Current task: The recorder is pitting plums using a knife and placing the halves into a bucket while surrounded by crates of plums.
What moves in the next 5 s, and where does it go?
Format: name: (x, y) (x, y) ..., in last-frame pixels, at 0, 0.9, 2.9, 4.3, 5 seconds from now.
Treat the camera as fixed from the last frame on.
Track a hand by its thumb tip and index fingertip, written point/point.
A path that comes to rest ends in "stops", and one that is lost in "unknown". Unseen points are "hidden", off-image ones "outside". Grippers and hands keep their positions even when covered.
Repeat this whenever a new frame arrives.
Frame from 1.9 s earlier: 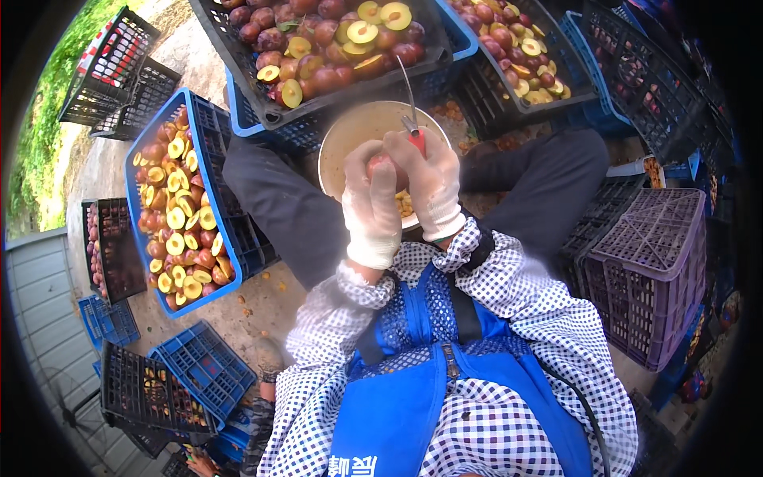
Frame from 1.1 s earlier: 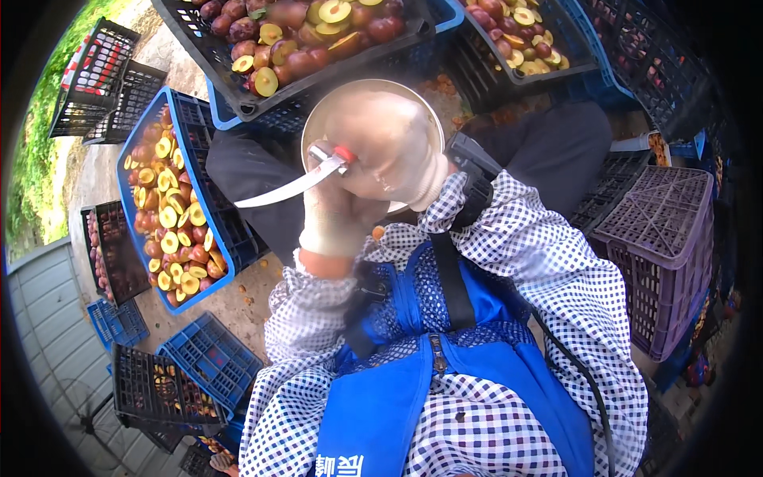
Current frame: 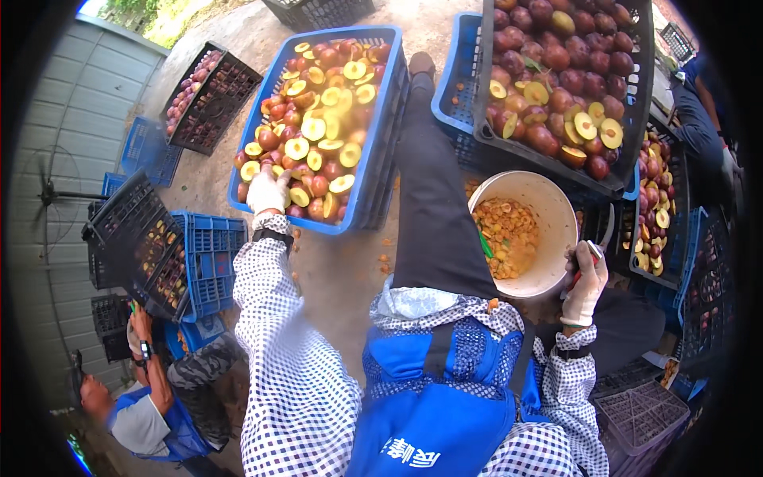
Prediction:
red-handled curved knife: (598, 248) (559, 266) (582, 247) (547, 249) (540, 274)
dark red plum: hidden (493, 35) (509, 240) (530, 244) (508, 235)
left hand: (281, 177)/(260, 169) (492, 65)/(501, 54) (502, 201)/(524, 229) (541, 255)/(536, 232) (503, 239)/(516, 206)
right hand: (582, 240)/(574, 246) (552, 261)/(540, 267) (569, 263)/(563, 250) (531, 268)/(531, 262) (536, 290)/(525, 290)

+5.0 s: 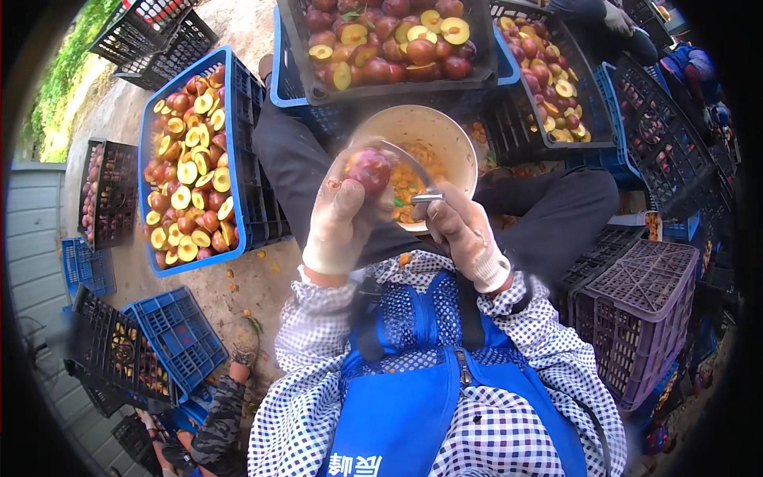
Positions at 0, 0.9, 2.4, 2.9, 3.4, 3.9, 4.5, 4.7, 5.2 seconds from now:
red-handled curved knife: (429, 194) (404, 192) hidden (478, 173) (453, 133) (455, 139) (443, 131) stops
dark red plum: (367, 173) (388, 176) (396, 171) (346, 163) (416, 159) hidden hidden hidden hidden
left hand: (351, 178)/(371, 142) (404, 185)/(404, 165) (420, 181)/(395, 163) (373, 181)/(354, 143) (420, 164)/(416, 125) (425, 152)/(439, 139) (451, 160)/(439, 124) (438, 156)/(438, 131) (399, 129)/(429, 130)
right hand: (430, 212)/(423, 219) (394, 206)/(394, 176) (409, 197)/(402, 178) (466, 193)/(460, 189) (422, 140)/(424, 141) (428, 138)/(430, 145) (434, 129)/(430, 136) (427, 131)/(422, 138) (431, 134)/(458, 139)

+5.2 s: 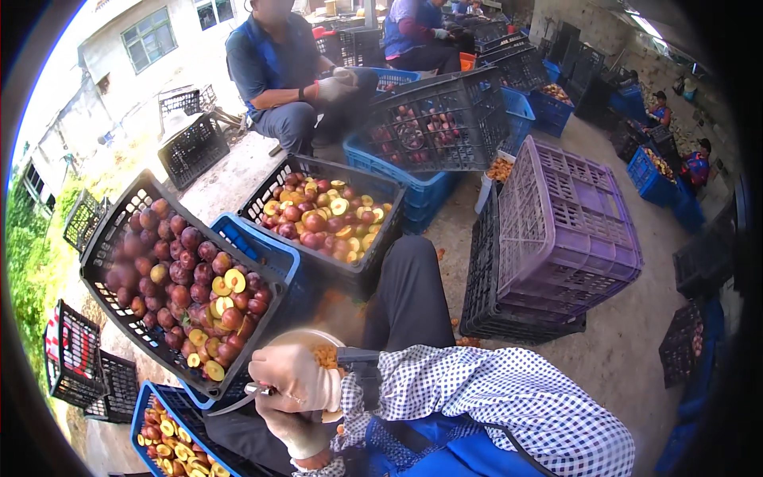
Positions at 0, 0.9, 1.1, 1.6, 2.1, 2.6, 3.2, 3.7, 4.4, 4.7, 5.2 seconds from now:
red-handled curved knife: (255, 392) (258, 390) (266, 408) (273, 374) (263, 326) (231, 298) stops
dark red plum: hidden hidden hidden hidden (283, 394) (250, 390) (272, 401) hidden hidden hidden hidden
left hand: (253, 393)/(272, 371) (252, 390)/(262, 368) (252, 396)/(273, 373) (263, 384)/(274, 369) (255, 390)/(279, 383) (221, 388)/(261, 384) (270, 391)/(265, 380) (259, 393)/(272, 387) (249, 384)/(261, 377) (256, 386)/(264, 377) (253, 391)/(267, 380)
right hand: (257, 393)/(271, 381) (259, 389)/(257, 381) (263, 405)/(260, 395) (271, 381)/(267, 372) (261, 339)/(265, 330) (235, 364)/(218, 343) (273, 413)/(257, 392) (254, 394)/(262, 385) (256, 382)/(265, 380) (253, 387)/(264, 382) (255, 395)/(263, 389)

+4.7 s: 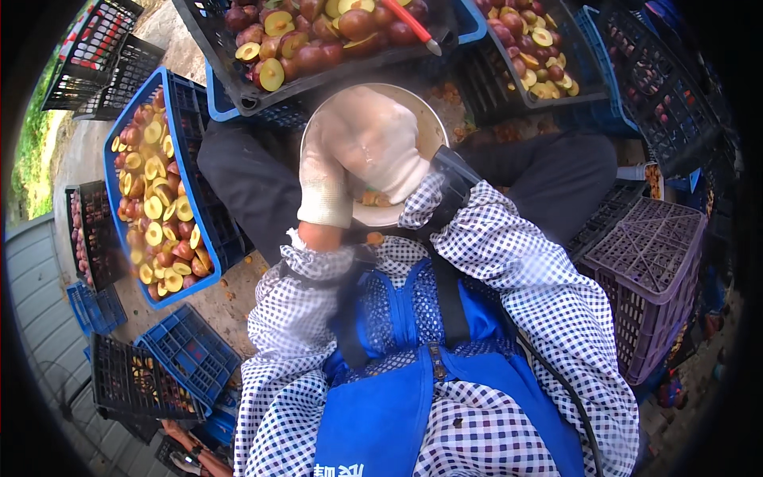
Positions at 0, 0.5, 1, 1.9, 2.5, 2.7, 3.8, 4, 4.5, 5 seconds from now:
red-handled curved knife: (391, 5) (391, 5) (391, 5) (391, 5) outside outside (438, 130) (393, 173) (408, 197) (372, 201)
dark red plum: hidden hidden (365, 158) (163, 228) hidden hidden hidden hidden hidden hidden
red plum: hidden hidden hidden hidden hidden hidden (338, 113) (368, 158) (349, 192) (357, 192)
left hand: (318, 121)/(335, 116) (312, 126)/(338, 123) (343, 131)/(376, 139) (169, 223)/(161, 226) (195, 96)/(180, 93) (336, 24)/outside (292, 101)/(351, 88) (333, 138)/(369, 121) (301, 165)/(366, 159) (320, 161)/(369, 174)
right hand: (324, 123)/(342, 124) (320, 135)/(337, 134) (364, 110)/(355, 120) (423, 47)/(428, 41) (401, 11)/(407, 15) (468, 24)/(454, 25) (433, 151)/(415, 130) (386, 185)/(398, 140) (409, 204)/(415, 203) (378, 215)/(389, 200)

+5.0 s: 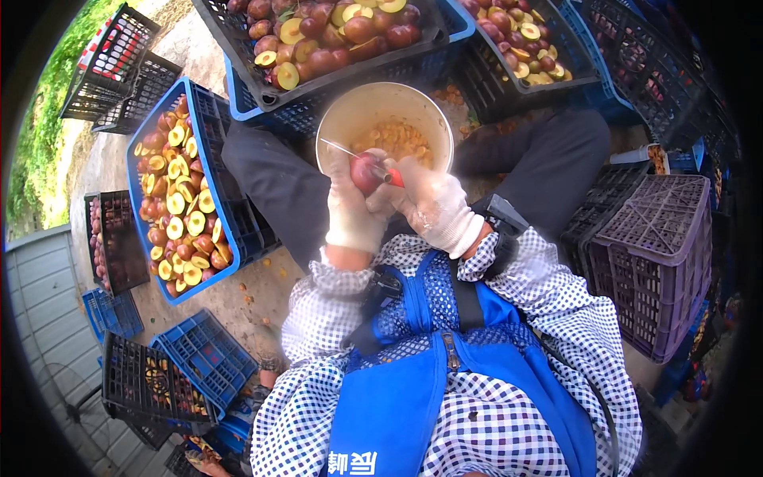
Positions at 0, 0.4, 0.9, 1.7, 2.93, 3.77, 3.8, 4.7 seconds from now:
red-handled curved knife: (379, 171) (385, 173) (393, 171) (400, 177) (398, 159) (475, 121) (479, 116) (375, 103)
red plum: (367, 173) (373, 179) (357, 165) (361, 157) (358, 137) (297, 162) (298, 160) hidden
left hand: (333, 145)/(378, 157) (351, 152)/(379, 168) (334, 141)/(364, 151) (359, 160)/(375, 141) (391, 149)/(367, 118) (324, 185)/(311, 142) (325, 180)/(315, 135) (346, 118)/(373, 106)
right hand: (386, 189)/(396, 177) (387, 193)/(399, 182) (399, 188)/(387, 195) (394, 193)/(412, 187) (380, 170)/(369, 152) (476, 137)/(476, 130) (471, 135)/(469, 131) (359, 110)/(370, 112)

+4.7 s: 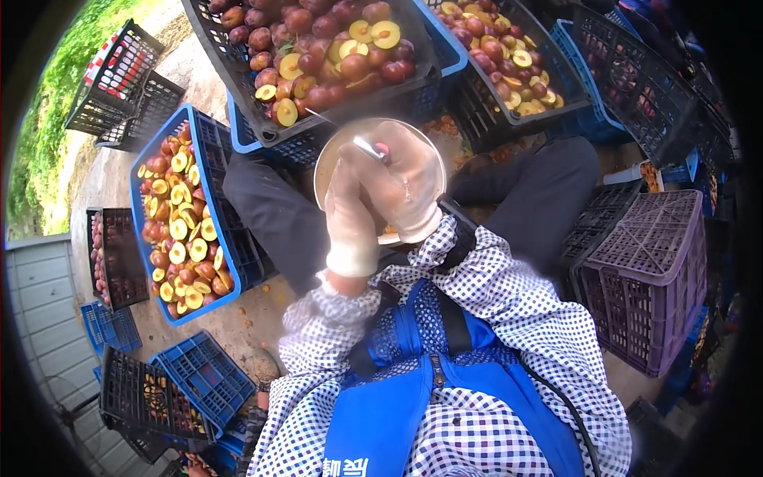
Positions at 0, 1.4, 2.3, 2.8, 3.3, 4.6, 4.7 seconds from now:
red-handled curved knife: (367, 147) (364, 152) (465, 140) (441, 159) (437, 175) (368, 221) (372, 228)
red plum: hidden (366, 189) (164, 287) hidden hidden hidden hidden
left hand: (340, 160)/(367, 147) (348, 165)/(380, 170) (170, 263)/(170, 270) (225, 115)/(209, 115) (316, 24)/(292, 16) (319, 181)/(369, 184) (329, 182)/(376, 187)
right hand: (352, 154)/(362, 155) (360, 166)/(367, 156) (445, 143)/(444, 154) (430, 161)/(428, 167) (423, 180)/(423, 183) (382, 221)/(383, 212) (382, 227)/(387, 217)

